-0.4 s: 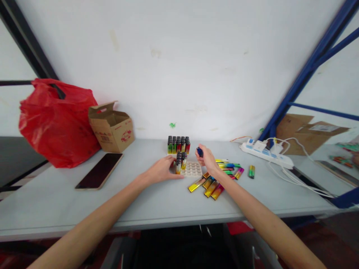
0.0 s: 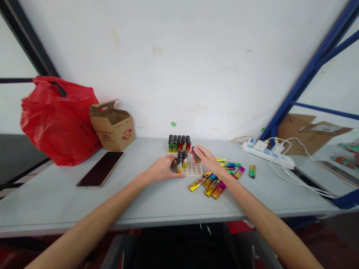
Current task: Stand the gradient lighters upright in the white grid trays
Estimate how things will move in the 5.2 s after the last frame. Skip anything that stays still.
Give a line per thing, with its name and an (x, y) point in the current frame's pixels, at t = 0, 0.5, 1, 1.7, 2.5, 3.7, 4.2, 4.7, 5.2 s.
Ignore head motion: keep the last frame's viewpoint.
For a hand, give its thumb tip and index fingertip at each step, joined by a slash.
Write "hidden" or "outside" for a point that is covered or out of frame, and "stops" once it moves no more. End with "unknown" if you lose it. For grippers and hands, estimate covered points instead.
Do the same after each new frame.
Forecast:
blue-gold gradient lighter: (196, 155) (187, 165) (185, 164) (184, 164) (184, 164) (184, 164) hidden hidden hidden
blue-gold gradient lighter: hidden hidden hidden (226, 165) (226, 148) (198, 153) (187, 164) (183, 166) (183, 166)
right hand: (194, 148)/(190, 155) (185, 162)/(190, 167) (183, 163)/(188, 165) (232, 162)/(230, 160) (229, 142)/(227, 140) (193, 149)/(194, 157) (184, 165)/(189, 168) (203, 149)/(205, 154) (226, 168)/(225, 168)

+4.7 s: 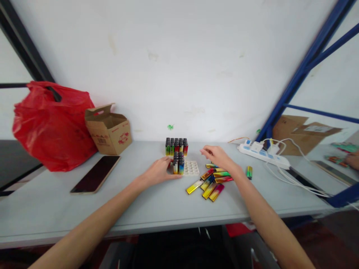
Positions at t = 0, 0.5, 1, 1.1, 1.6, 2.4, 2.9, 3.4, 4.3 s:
red-gold gradient lighter: hidden (222, 170) (220, 160) (217, 156) (200, 143) (191, 156) (185, 160) stops
green-gold gradient lighter: (230, 164) (230, 164) (230, 164) (230, 164) (230, 164) (230, 164) (230, 164) (223, 156) (214, 146)
left hand: (182, 176)/(178, 165) (181, 177)/(176, 167) (182, 177)/(176, 166) (182, 177)/(176, 167) (180, 179)/(174, 168) stops
right hand: (201, 151)/(202, 157) (224, 170)/(223, 170) (220, 163)/(219, 161) (217, 158)/(217, 156) (197, 139)/(197, 145) (188, 149)/(187, 155) (184, 156)/(185, 154) (209, 155)/(206, 155) (210, 146)/(209, 145)

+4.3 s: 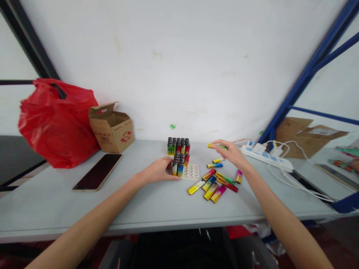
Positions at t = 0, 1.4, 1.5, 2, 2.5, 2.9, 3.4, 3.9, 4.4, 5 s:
green-gold gradient lighter: (217, 146) (200, 157) (201, 155) (191, 161) (187, 162) (187, 161) (181, 160) (184, 162) (189, 161) (188, 160)
blue-gold gradient lighter: (209, 184) (209, 184) (209, 184) (209, 184) (209, 184) (208, 185) (218, 167) (217, 169) (218, 168) (208, 146)
silver-gold gradient lighter: (196, 187) (196, 187) (196, 187) (196, 187) (196, 187) (196, 187) (204, 173) (206, 166) stops
magenta-gold gradient lighter: (218, 194) (218, 194) (218, 194) (218, 194) (218, 194) (218, 193) (219, 186) (221, 183) stops
red-gold gradient lighter: (228, 185) hidden hidden hidden hidden hidden (234, 177) stops
right hand: (212, 146)/(211, 145) (193, 154)/(199, 162) (194, 152)/(199, 161) (189, 157)/(196, 165) (189, 161)/(192, 167) (208, 196)/(201, 182) (211, 189)/(204, 173) (220, 162)/(214, 159) (218, 170)/(215, 170) (206, 136)/(206, 142)

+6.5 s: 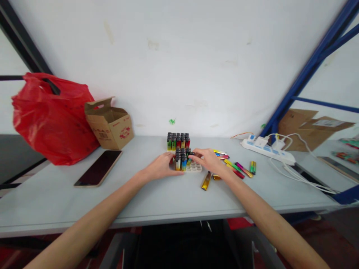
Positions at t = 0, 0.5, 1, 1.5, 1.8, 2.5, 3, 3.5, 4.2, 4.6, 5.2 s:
silver-gold gradient lighter: (206, 161) (206, 161) (207, 159) (214, 142) (206, 140) (201, 151) (195, 159) (188, 163) stops
silver-gold gradient lighter: (206, 181) (206, 181) (206, 181) (206, 181) (206, 181) (206, 181) (206, 181) (206, 181) (204, 167) (209, 145) (201, 153)
right hand: (187, 156)/(194, 160) (202, 153)/(204, 156) (210, 161)/(207, 160) (212, 138)/(214, 140) (206, 131)/(206, 135) (197, 143)/(201, 156) (192, 154)/(195, 158) (188, 160)/(193, 163) (207, 168)/(204, 169) (207, 137)/(207, 144) (198, 145)/(204, 158)

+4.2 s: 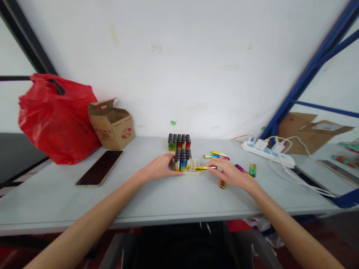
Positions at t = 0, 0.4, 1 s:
silver-gold gradient lighter: (204, 168) (210, 147) (201, 155)
right hand: (207, 169)/(204, 170) (208, 139)/(208, 145) (198, 146)/(204, 160)

